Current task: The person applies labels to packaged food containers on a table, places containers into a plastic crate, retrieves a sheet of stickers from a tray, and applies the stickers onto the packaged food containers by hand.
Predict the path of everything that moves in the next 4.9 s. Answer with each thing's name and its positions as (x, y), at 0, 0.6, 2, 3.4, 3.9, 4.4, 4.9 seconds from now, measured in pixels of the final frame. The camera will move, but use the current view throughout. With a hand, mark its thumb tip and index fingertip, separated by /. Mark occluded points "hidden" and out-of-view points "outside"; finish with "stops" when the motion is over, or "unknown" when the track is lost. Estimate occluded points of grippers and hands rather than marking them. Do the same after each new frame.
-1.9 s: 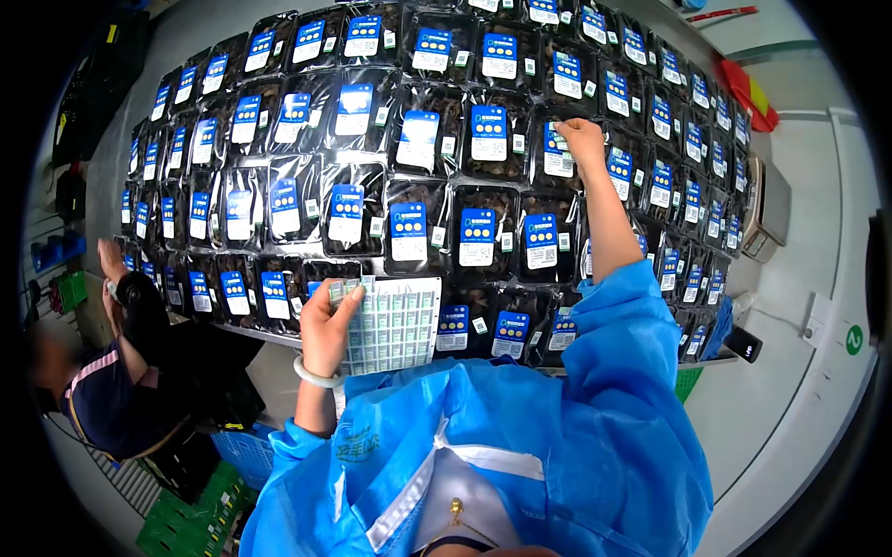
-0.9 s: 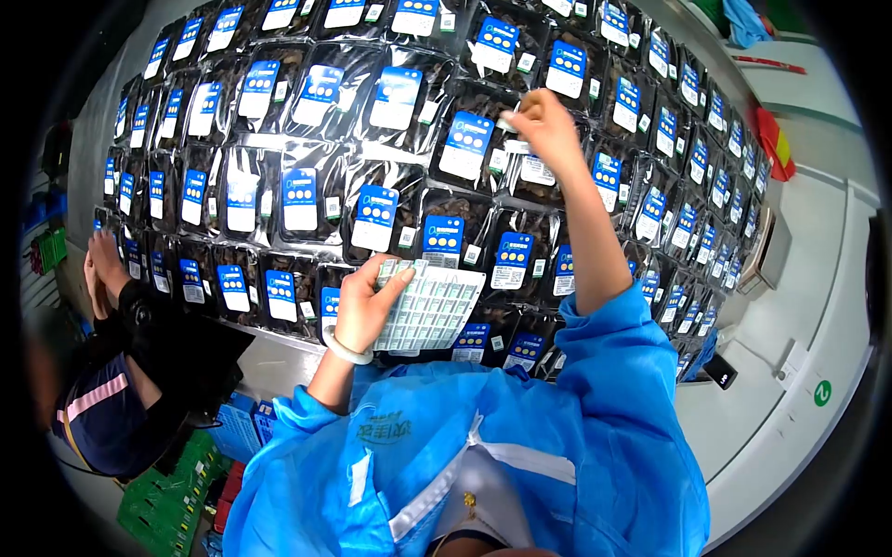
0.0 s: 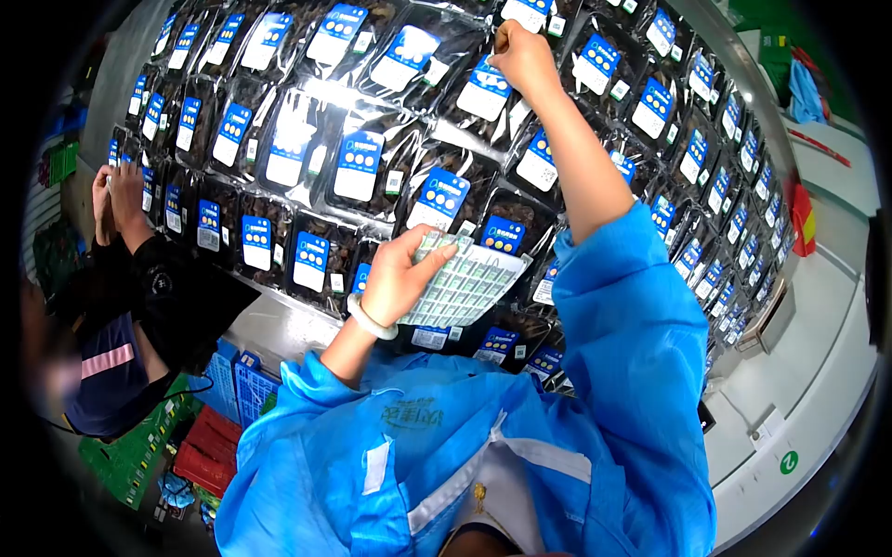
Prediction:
sheet of small green and white stickers: (463, 283) (472, 338) (446, 378) (464, 446) (483, 486) (473, 502) (437, 484)
left hand: (452, 252)/(448, 243) (475, 301)/(477, 272) (437, 360)/(424, 358) (443, 434)/(437, 421) (462, 475)/(452, 477) (465, 493)/(464, 485) (421, 456)/(417, 450)
right hand: (488, 56)/(500, 42) (472, 286)/(471, 275) (566, 252)/(586, 248) (500, 429)/(507, 424) (518, 476)/(522, 472) (500, 497)/(518, 487) (465, 482)/(471, 478)

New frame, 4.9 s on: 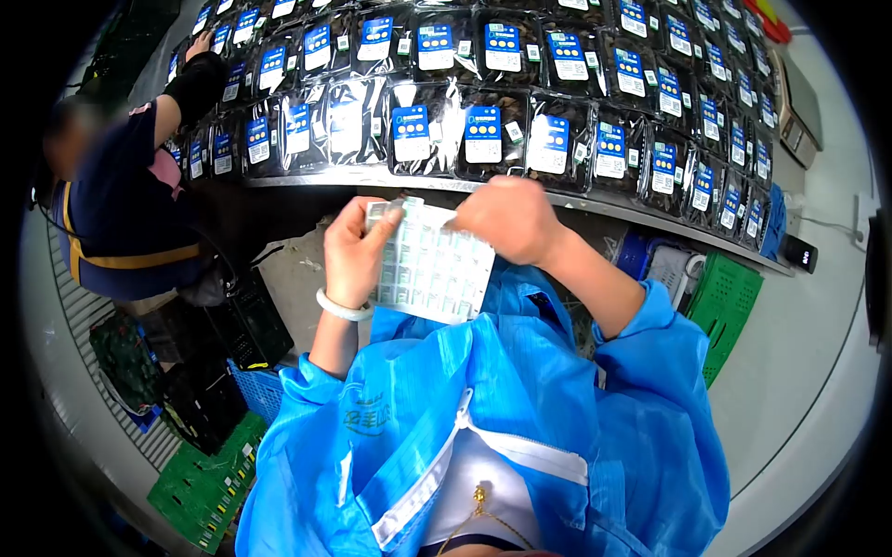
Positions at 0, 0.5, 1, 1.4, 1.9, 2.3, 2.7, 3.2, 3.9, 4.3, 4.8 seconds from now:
sheet of small green and white stickers: (432, 262) (377, 224) (352, 208) (333, 206) (315, 205) (302, 198) (282, 174) (280, 151) (320, 98) (330, 90) (333, 86)
left hand: (396, 214)/(393, 213) (356, 181)/(356, 182) (338, 174)/(337, 173) (320, 174)/(320, 174) (302, 178)/(303, 178) (292, 173)/(293, 175) (272, 149)/(277, 149) (279, 133)/(280, 135) (300, 91)/(304, 95) (309, 83)/(314, 88) (315, 80)/(319, 86)
right hand: (457, 217)/(463, 204) (548, 122)/(561, 127) (471, 110)/(480, 103) (416, 106)/(435, 99) (404, 109)/(405, 92) (336, 104)/(344, 94) (279, 148)/(300, 134) (261, 122)/(272, 100) (371, 17)/(380, 22) (359, 4)/(375, 14) outside

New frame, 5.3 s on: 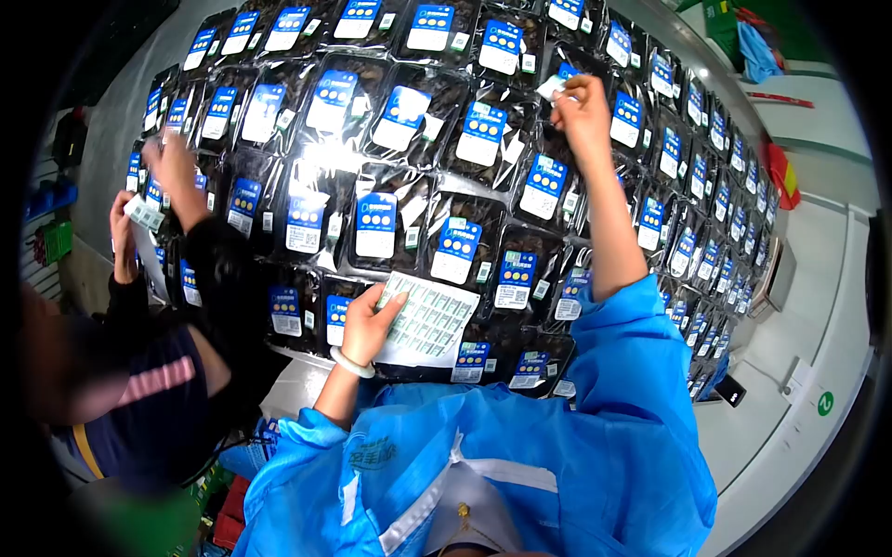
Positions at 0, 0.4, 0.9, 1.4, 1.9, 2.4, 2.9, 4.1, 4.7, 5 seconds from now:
sheet of small green and white stickers: (425, 320) (425, 301) (426, 296) (439, 278) (436, 255) (393, 338) (376, 411) (252, 517) (254, 464) (286, 455)
left hand: (405, 296)/(407, 296) (400, 278)/(402, 278) (402, 266)/(404, 264) (408, 250)/(409, 246) (388, 240)/(393, 231) (347, 333)/(346, 319) (327, 403)/(332, 399) (217, 525)/(201, 511) (214, 462)/(202, 446) (249, 425)/(236, 403)
right hand: (552, 94)/(566, 85) (584, 68)/(593, 59) (587, 65)/(600, 57) (625, 97)/(640, 96) (493, 233)/(499, 200) (433, 323)/(435, 278) (423, 381)/(435, 375) outside unknown

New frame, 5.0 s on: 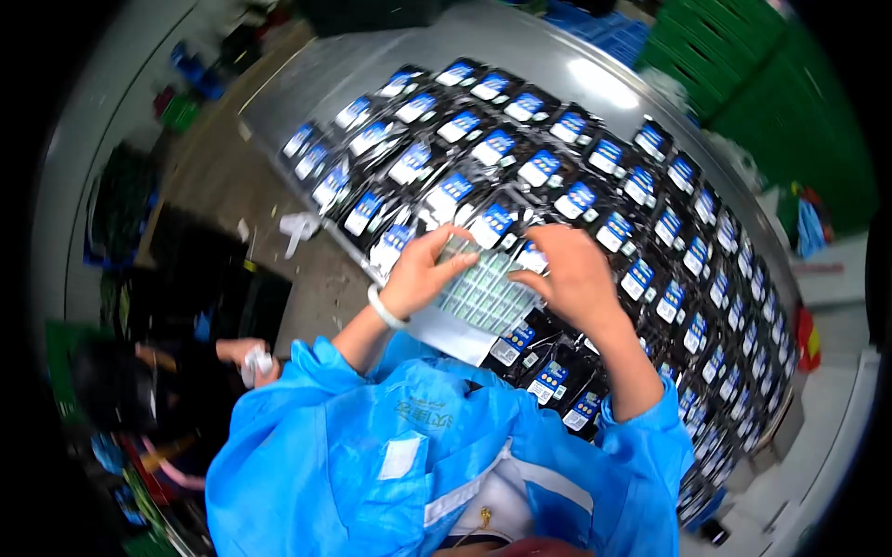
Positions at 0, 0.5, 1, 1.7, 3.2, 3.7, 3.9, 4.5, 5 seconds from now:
sheet of small green and white stickers: (486, 290) (530, 249) (531, 247) hidden (535, 238) (533, 237) (535, 239) (552, 209) (547, 211)
left hand: (472, 260)/(469, 245) (527, 214)/(527, 210) (535, 225)/(533, 226) unknown
right hand: (514, 279)/(534, 238) (551, 229)/(559, 229) (716, 192)/(714, 199) (711, 187)/(710, 193) (653, 127)/(659, 127) (680, 156)/(683, 159) (679, 187)/(682, 185) (607, 157)/(614, 155) (545, 182)/(556, 182)

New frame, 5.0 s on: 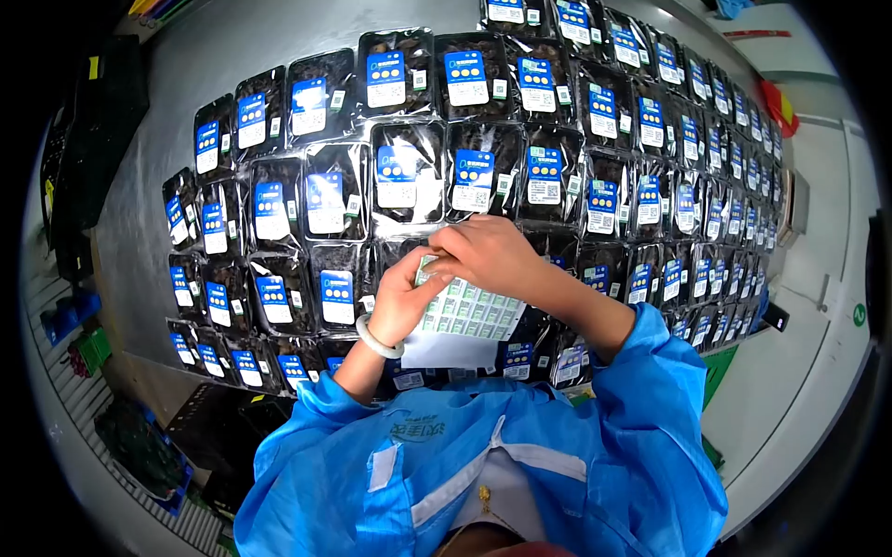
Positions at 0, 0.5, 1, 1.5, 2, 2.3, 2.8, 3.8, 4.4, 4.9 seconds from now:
sheet of small green and white stickers: (468, 306) (421, 298) (401, 277) (397, 275) (396, 279) (393, 294) (437, 421) (421, 511) (308, 467) (277, 432)
left hand: (450, 275)/(450, 258) (400, 266)/(405, 265) (380, 255)/(386, 252) (376, 254)/(382, 254) (371, 256)/(378, 255) (357, 277)/(365, 273) (398, 418)/(391, 409) (389, 517)/(387, 509) (284, 450)/(283, 443) (241, 418)/(244, 414)
right hand: (435, 269)/(446, 250) (431, 158)/(439, 157) (456, 54)/(476, 48) (381, 56)/(392, 42) (466, 153)/(473, 138) (465, 172)/(482, 157) (474, 403)/(477, 385) (440, 500)/(449, 491) (314, 467)/(314, 447) (323, 472)/(327, 471)

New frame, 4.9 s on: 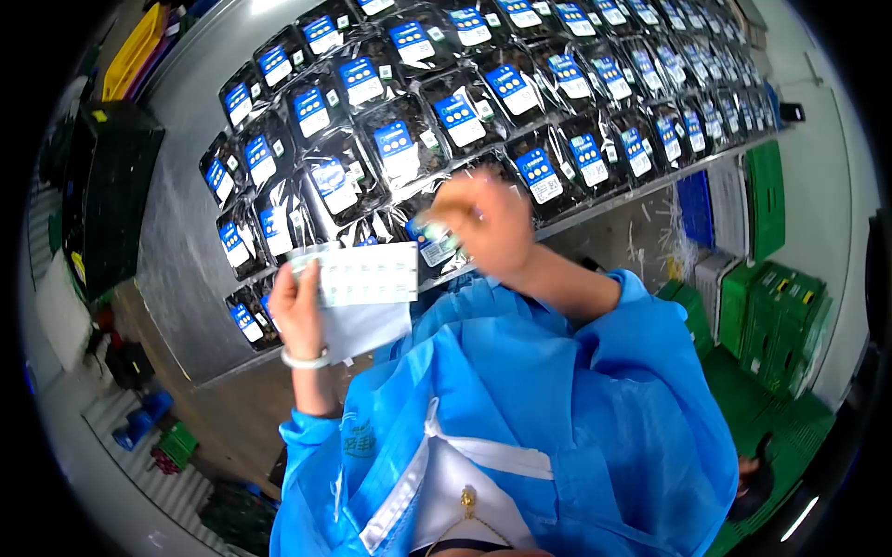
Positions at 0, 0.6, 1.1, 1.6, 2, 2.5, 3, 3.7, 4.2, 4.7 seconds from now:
sheet of small green and white stickers: (360, 278) (346, 280) (358, 265) (349, 273) (309, 280) (286, 299) (291, 300) (339, 257) (358, 198) (358, 200)
left hand: (310, 266)/(315, 264) (301, 268)/(306, 274) (319, 255)/(321, 256) (316, 265)/(316, 269) (282, 270)/(284, 270) (264, 292)/(263, 294) (275, 292)/(274, 291) (319, 236)/(312, 243) (340, 195)/(336, 195) (343, 197)/(336, 196)
right hand: (425, 223)/(430, 206) (530, 160)/(538, 157) (506, 175)/(509, 166) (478, 186)/(480, 174) (416, 227)/(420, 211) (359, 243)/(363, 231) (298, 274)/(303, 249) (396, 156)/(406, 151) (492, 74)/(506, 73) (442, 101)/(448, 93)

